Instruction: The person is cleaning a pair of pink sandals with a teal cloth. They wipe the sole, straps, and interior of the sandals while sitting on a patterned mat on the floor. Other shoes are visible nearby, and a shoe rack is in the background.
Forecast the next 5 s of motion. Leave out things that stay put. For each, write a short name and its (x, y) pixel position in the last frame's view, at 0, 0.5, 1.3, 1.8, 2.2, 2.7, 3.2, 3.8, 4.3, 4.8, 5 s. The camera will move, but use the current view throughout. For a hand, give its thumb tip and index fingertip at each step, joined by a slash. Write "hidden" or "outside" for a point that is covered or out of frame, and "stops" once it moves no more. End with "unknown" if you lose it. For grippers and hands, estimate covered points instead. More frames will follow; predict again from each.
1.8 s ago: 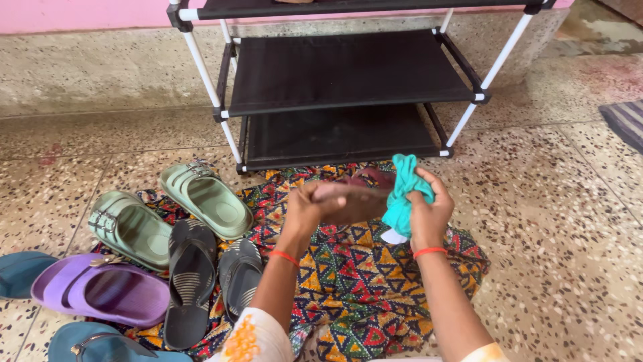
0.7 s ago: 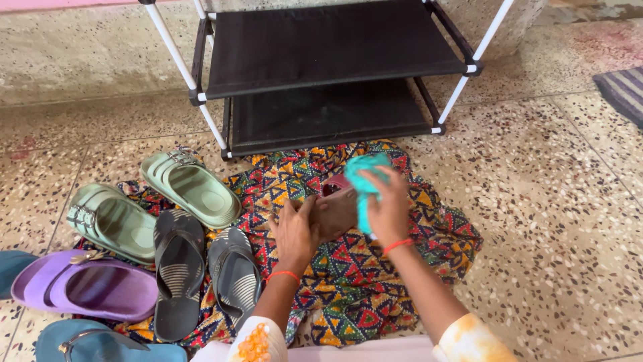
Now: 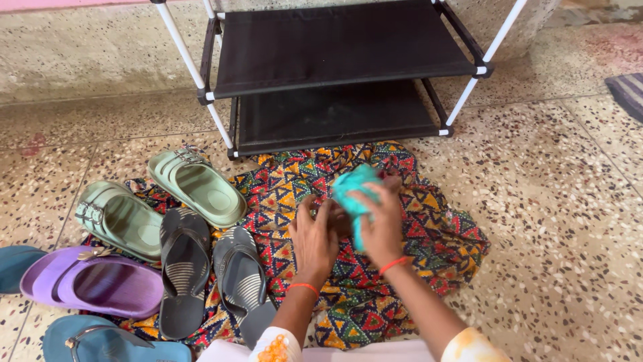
pink sandal: (344, 214) (355, 209) (354, 214) (355, 216) (365, 202) (366, 203) (367, 202) (361, 206) (365, 202) (369, 200) (360, 208)
teal cloth: (356, 196) (392, 198) (369, 192) (364, 193) (414, 187) (401, 177) (403, 171) (379, 184) (398, 179) (406, 182) (376, 177)
left hand: (328, 232)/(329, 202) (334, 232)/(328, 199) (340, 231)/(344, 201) (340, 228)/(342, 200) (342, 232)/(348, 201) (344, 234)/(348, 204) (346, 231)/(350, 204) (350, 226)/(350, 207) (365, 219)/(355, 192) (366, 213)/(365, 196) (369, 208)/(366, 196)
right hand: (368, 214)/(352, 196) (401, 212)/(387, 199) (380, 211)/(360, 205) (375, 218)/(354, 202) (424, 194)/(413, 169) (414, 184)/(394, 174) (415, 182)/(396, 170) (397, 195)/(378, 184) (412, 184)/(396, 164) (419, 182)/(402, 163) (395, 189)/(378, 169)

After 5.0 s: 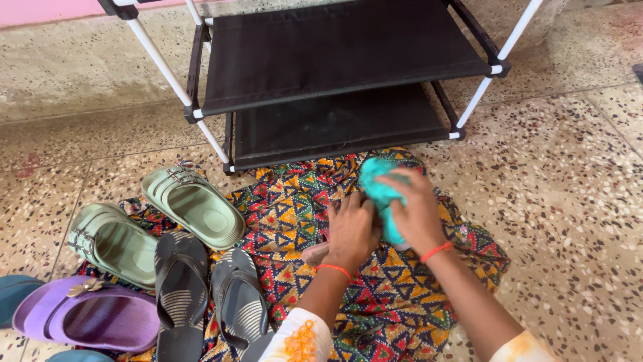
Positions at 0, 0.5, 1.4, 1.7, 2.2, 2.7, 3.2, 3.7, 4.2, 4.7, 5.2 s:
pink sandal: (366, 223) (371, 219) (366, 218) (366, 232) (364, 208) (382, 165) (356, 172) (354, 170) (356, 171) (355, 173) (340, 159)
teal cloth: (382, 189) (400, 189) (412, 192) (428, 182) (434, 169) (417, 113) (385, 159) (362, 119) (383, 147) (382, 116) (365, 165)
left hand: (375, 223)/(372, 210) (383, 233)/(367, 191) (378, 232)/(367, 193) (389, 232)/(369, 203) (396, 191)/(390, 163) (387, 170)/(386, 127) (351, 176)/(351, 130) (346, 146)/(338, 127) (355, 148)/(351, 125) (350, 154)/(338, 127) (324, 99)/(329, 113)
right hand: (403, 202)/(384, 181) (417, 195)/(399, 177) (431, 203)/(413, 181) (449, 190)/(426, 171) (455, 175)/(428, 157) (441, 117)/(410, 94) (395, 167)/(384, 132) (382, 129)/(363, 92) (395, 153)/(386, 115) (394, 119)/(380, 76) (389, 196)/(362, 201)

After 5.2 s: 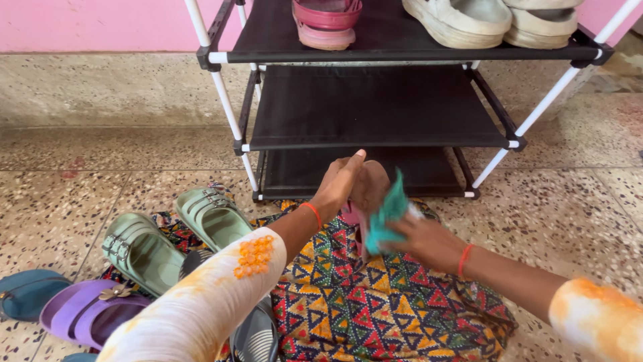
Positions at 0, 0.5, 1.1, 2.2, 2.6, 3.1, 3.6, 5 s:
pink sandal: (366, 206) (368, 216) (364, 219) (370, 220) (363, 213) (362, 224) (363, 217) (377, 226)
teal cloth: (388, 214) (369, 168) (380, 200) (381, 167) (389, 215) (378, 188) (407, 213) (402, 222)
left hand: (359, 152)/(359, 162) (346, 142)/(360, 173) (350, 145)/(356, 178) (355, 145)/(367, 178) (363, 165)/(356, 171) (368, 196)/(359, 188) (349, 196)/(340, 195) (383, 203)/(372, 195)
right hand: (407, 247)/(381, 249) (386, 192)/(358, 176) (405, 217)/(391, 221) (394, 199)/(371, 175) (412, 240)/(387, 236) (392, 192)/(376, 166) (418, 210)/(409, 191) (409, 214)/(402, 193)

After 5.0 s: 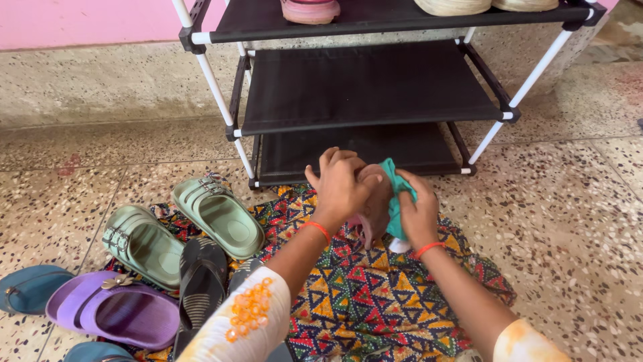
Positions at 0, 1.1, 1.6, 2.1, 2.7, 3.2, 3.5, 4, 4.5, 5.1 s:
pink sandal: (373, 204) (372, 223) (355, 226) (351, 230) (353, 251) (377, 257) (370, 263) (366, 260) (380, 258) (366, 251)
teal cloth: (398, 199) (394, 195) (380, 207) (387, 221) (399, 251) (369, 255) (413, 233) (399, 258) (422, 249) (391, 234)
left hand: (377, 181)/(366, 173) (377, 208)/(368, 192) (360, 217)/(350, 198) (343, 229)/(329, 213) (346, 271)/(334, 249) (353, 286)/(343, 274) (356, 282)/(340, 266) (359, 285)/(346, 277) (381, 271)/(367, 264) (369, 276)/(358, 260)
right hand: (404, 191)/(397, 171) (406, 200)/(393, 179) (384, 225)/(373, 198) (390, 227)/(386, 203) (405, 250)/(404, 226) (369, 279)/(351, 271) (420, 256)/(405, 242) (396, 274)/(388, 247) (440, 253)/(425, 229) (391, 260)/(378, 241)

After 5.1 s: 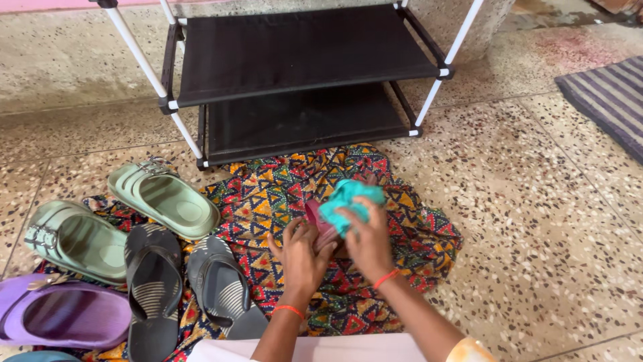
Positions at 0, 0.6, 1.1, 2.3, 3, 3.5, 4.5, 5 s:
pink sandal: (328, 223) (329, 220) (328, 220) (323, 223) (323, 224) (340, 219) (339, 224) (355, 216)
teal cloth: (350, 204) (346, 209) (336, 215) (348, 208) (342, 215) (390, 199) (366, 205) (408, 199)
left hand: (332, 247)/(320, 234) (331, 249)/(319, 235) (324, 250)/(319, 237) (329, 245)/(315, 231) (327, 249)/(317, 224) (340, 243)/(324, 209) (333, 253)/(321, 209) (358, 245)/(352, 218)
right hand: (351, 228)/(337, 212) (351, 238)/(331, 229) (339, 250)/(321, 236) (361, 236)/(343, 227) (349, 234)/(339, 212) (401, 198)/(404, 179) (381, 219)/(369, 197) (416, 200)/(418, 177)

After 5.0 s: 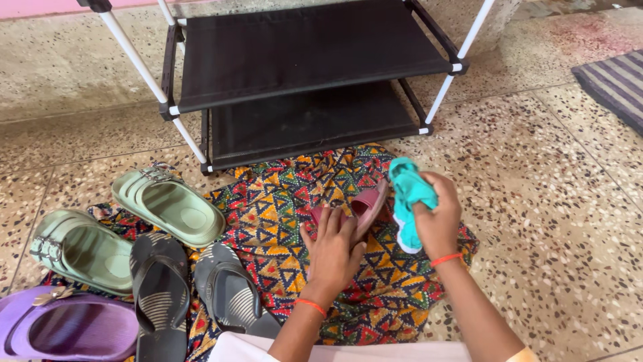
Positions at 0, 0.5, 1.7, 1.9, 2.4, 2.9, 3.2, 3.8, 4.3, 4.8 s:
pink sandal: (357, 217) (355, 232) (349, 232) (345, 237) (347, 234) (350, 231) (342, 238) (338, 237) (338, 235) (347, 229)
teal cloth: (410, 198) (427, 198) (399, 212) (367, 208) (385, 219) (389, 216) (358, 216) (350, 219) (347, 220) (394, 219)
left hand: (361, 246)/(353, 219) (343, 248)/(348, 226) (347, 259)/(331, 211) (348, 260)/(329, 212) (350, 261)/(330, 213) (350, 259)/(332, 213) (348, 258)/(329, 215) (346, 261)/(328, 216) (347, 259)/(326, 214) (346, 260)/(326, 211)
right hand: (417, 199)/(419, 176) (434, 194)/(440, 165) (413, 223)/(407, 195) (376, 226)/(377, 192) (382, 199)/(387, 185) (384, 198)/(390, 179) (354, 228)/(363, 200) (345, 219)/(351, 200) (352, 218)/(351, 198) (398, 197)/(399, 180)

